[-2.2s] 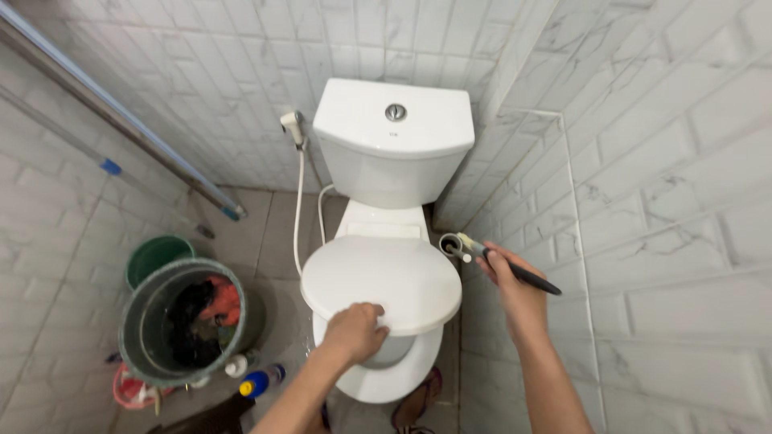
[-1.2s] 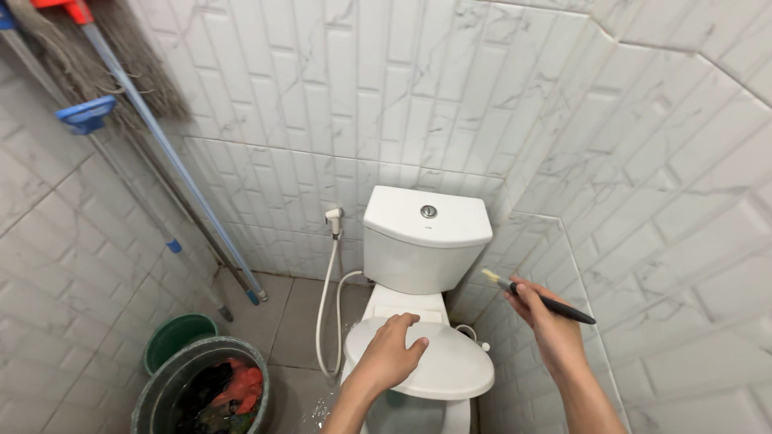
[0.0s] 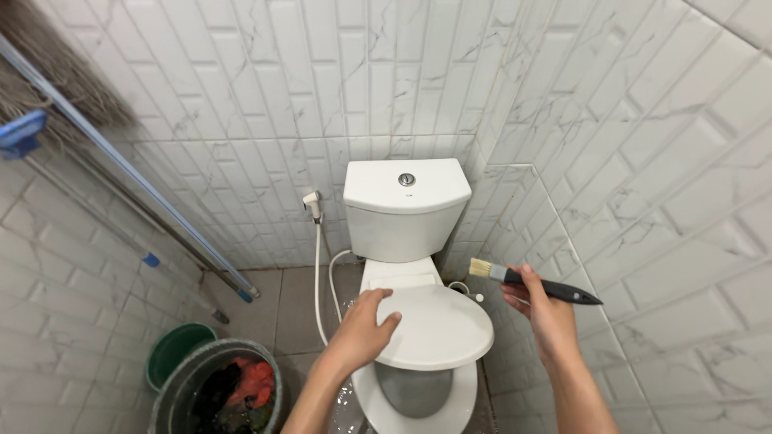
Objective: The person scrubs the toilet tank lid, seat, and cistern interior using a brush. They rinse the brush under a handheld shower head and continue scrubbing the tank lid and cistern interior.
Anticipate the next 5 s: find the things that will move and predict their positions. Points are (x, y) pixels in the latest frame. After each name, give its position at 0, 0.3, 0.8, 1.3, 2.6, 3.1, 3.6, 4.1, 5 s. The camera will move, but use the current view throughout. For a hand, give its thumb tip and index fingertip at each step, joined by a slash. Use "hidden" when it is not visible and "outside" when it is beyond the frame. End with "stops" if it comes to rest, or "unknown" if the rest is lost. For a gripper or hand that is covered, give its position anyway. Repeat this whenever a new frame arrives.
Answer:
black-handled paintbrush: (533, 283) (545, 253) (519, 207) (474, 185) (504, 218) (514, 263) (505, 318) (500, 356) (495, 397)
white toilet seat cover: (428, 327) (429, 329) (408, 317) stops
toilet tank lid: (407, 183) (407, 183) (407, 183) (411, 199) (420, 222) (428, 279) (427, 303) (424, 326) (418, 358)
left hand: (398, 314)/(388, 292) (414, 288)/(404, 268) (380, 208)/(375, 198) (363, 197)/(336, 189) (365, 202)/(351, 204) (369, 283)/(349, 269) (364, 308)/(352, 294) (357, 335)/(353, 316) (359, 373)/(353, 361)
right hand: (529, 268)/(511, 270) (542, 239)/(520, 242) (502, 197)/(489, 192) (463, 189)/(476, 200) (475, 211)/(492, 235) (487, 266)/(501, 256) (482, 319)/(493, 301) (494, 342)/(494, 325) (491, 386)/(486, 362)

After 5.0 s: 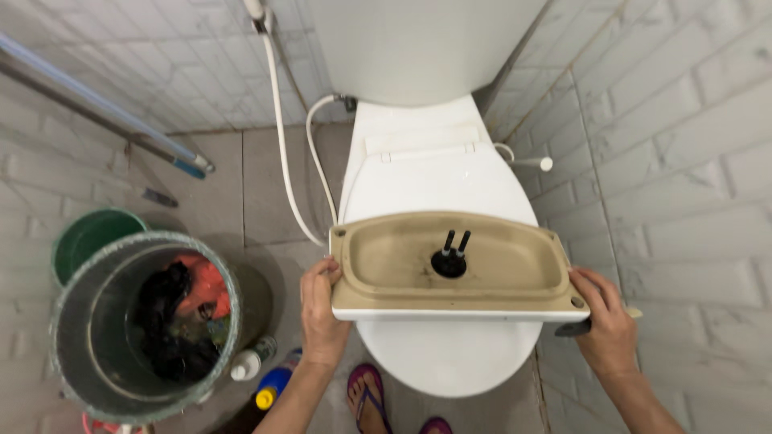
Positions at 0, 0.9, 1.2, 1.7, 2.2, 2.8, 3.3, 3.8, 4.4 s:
black-handled paintbrush: (581, 325) (561, 319) (577, 335) (439, 329) (418, 326) (441, 304) (411, 300) (397, 333) (519, 302)
left hand: (351, 290)/(338, 274) (348, 319)/(344, 291) (348, 349)/(344, 302) (363, 329)/(348, 302) (351, 346)/(332, 314) (356, 354)/(336, 318) (358, 342)/(338, 308) (366, 346)/(344, 314) (369, 355)/(347, 320)
right hand: (571, 305)/(570, 271) (557, 321)/(555, 278) (558, 319)/(542, 298) (421, 323)/(427, 310) (415, 316)/(421, 298) (421, 299)/(422, 286) (393, 292)/(394, 288) (394, 325)/(392, 306) (494, 291)/(497, 284)

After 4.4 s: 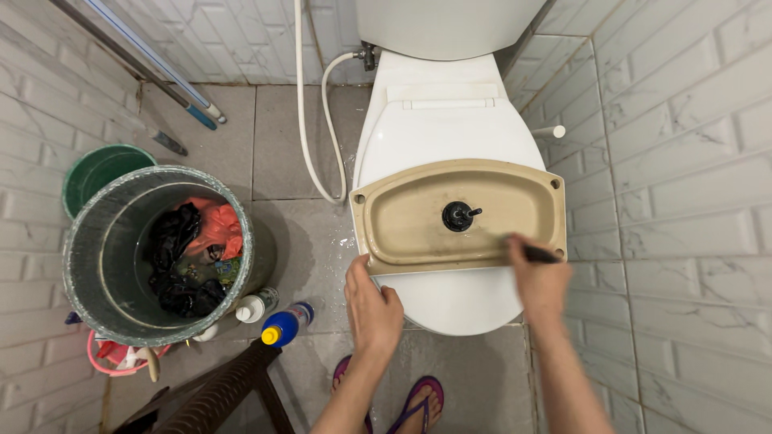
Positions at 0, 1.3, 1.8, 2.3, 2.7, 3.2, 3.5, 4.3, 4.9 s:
black-handled paintbrush: (528, 251) (519, 159) (469, 164) (410, 223) (424, 295) (399, 303) (510, 302) (454, 304) (436, 271)
left hand: (382, 289)/(363, 255) (395, 287)/(372, 253) (383, 270)/(365, 234) (359, 282)/(340, 247) (355, 294)/(335, 263) (355, 317)/(337, 284) (363, 323)/(345, 288) (375, 326)/(358, 290) (355, 333)/(337, 298)
right hand: (506, 238)/(508, 234) (492, 164)/(503, 177) (458, 176)/(476, 184) (400, 233)/(399, 224) (415, 284)/(414, 268) (396, 301)/(396, 278) (487, 290)/(492, 280) (444, 299)/(449, 291) (417, 260)/(420, 246)

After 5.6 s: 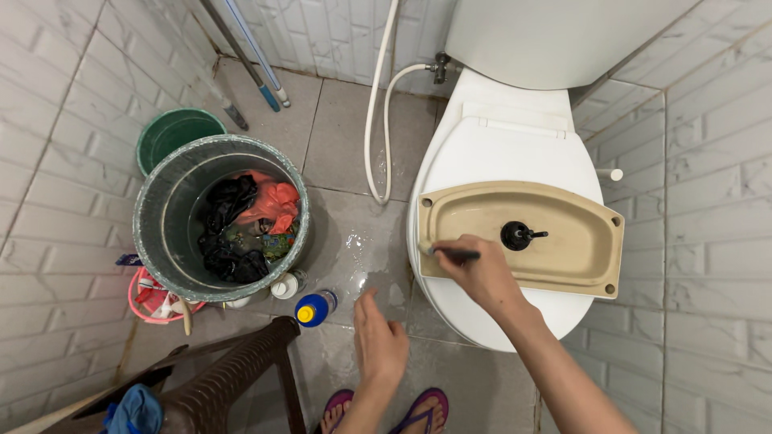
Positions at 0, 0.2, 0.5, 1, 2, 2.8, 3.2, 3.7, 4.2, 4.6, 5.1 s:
black-handled paintbrush: (449, 252) (445, 231) (405, 245) (301, 309) (348, 217) (255, 301) (282, 312) (279, 307) (281, 306) (282, 309) (334, 286)
large grey laundry bucket: (221, 217) (221, 217) (221, 217) (221, 217) (240, 200) (233, 203) stops
left hand: (390, 324)/(372, 289) (380, 323)/(362, 290) (339, 313)/(314, 283) (227, 314)/(229, 311) (256, 275)/(236, 282) (241, 293)/(238, 286) (241, 293)/(238, 290) (241, 293)/(237, 289) (238, 293)/(233, 291) (238, 294)/(231, 291) (264, 294)/(254, 292)
right hand: (441, 252)/(436, 242) (430, 230)/(430, 221) (383, 242)/(385, 241) (295, 302)/(293, 303) (332, 211)/(350, 206) (252, 305)/(250, 295) (285, 308)/(281, 310) (293, 301)/(285, 303) (295, 300)/(286, 303) (299, 302)/(290, 304) (373, 292)/(360, 289)

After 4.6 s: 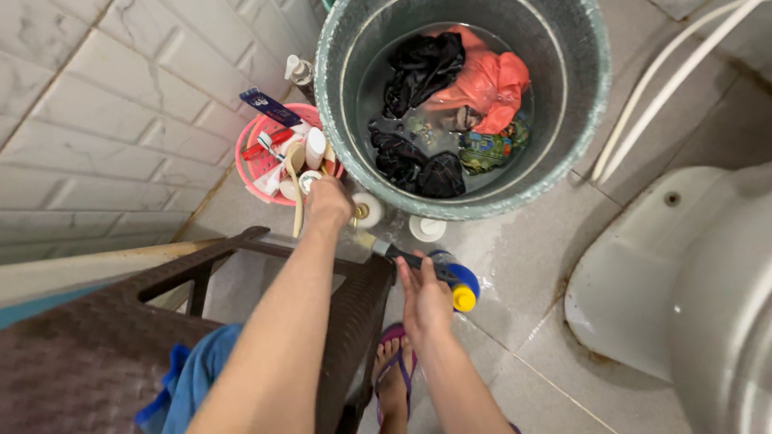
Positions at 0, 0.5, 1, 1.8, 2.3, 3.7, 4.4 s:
black-handled paintbrush: (404, 257) (603, 326) outside outside outside outside outside
left hand: (351, 205)/(344, 198) (424, 245)/(404, 232) outside outside outside outside outside
right hand: (431, 261)/(414, 256) (696, 389)/(645, 355) outside outside outside outside outside

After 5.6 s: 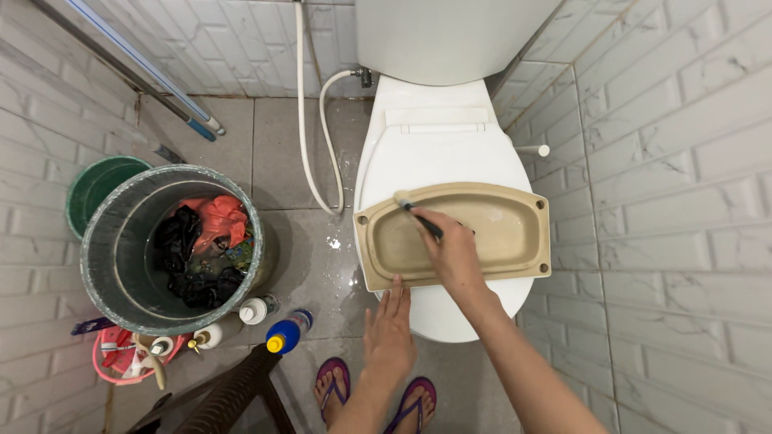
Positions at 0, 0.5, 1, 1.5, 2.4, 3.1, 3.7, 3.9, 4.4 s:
black-handled paintbrush: (420, 217) (447, 187) (462, 193) (466, 196) (485, 221) (510, 244) (454, 307) (501, 303) (530, 306)
left hand: (399, 335)/(404, 286) (404, 340)/(404, 288) (408, 319)/(400, 279) (402, 330)/(390, 293) (417, 339)/(405, 300) (419, 334)/(405, 299) (380, 324)/(363, 294) (381, 328)/(364, 295) (384, 334)/(370, 298)
right hand: (431, 228)/(426, 206) (448, 180)/(451, 193) (456, 193)/(457, 190) (462, 200)/(461, 192) (501, 216)/(487, 211) (524, 242)/(508, 236) (455, 313)/(455, 299) (499, 311)/(500, 301) (528, 309)/(528, 301)

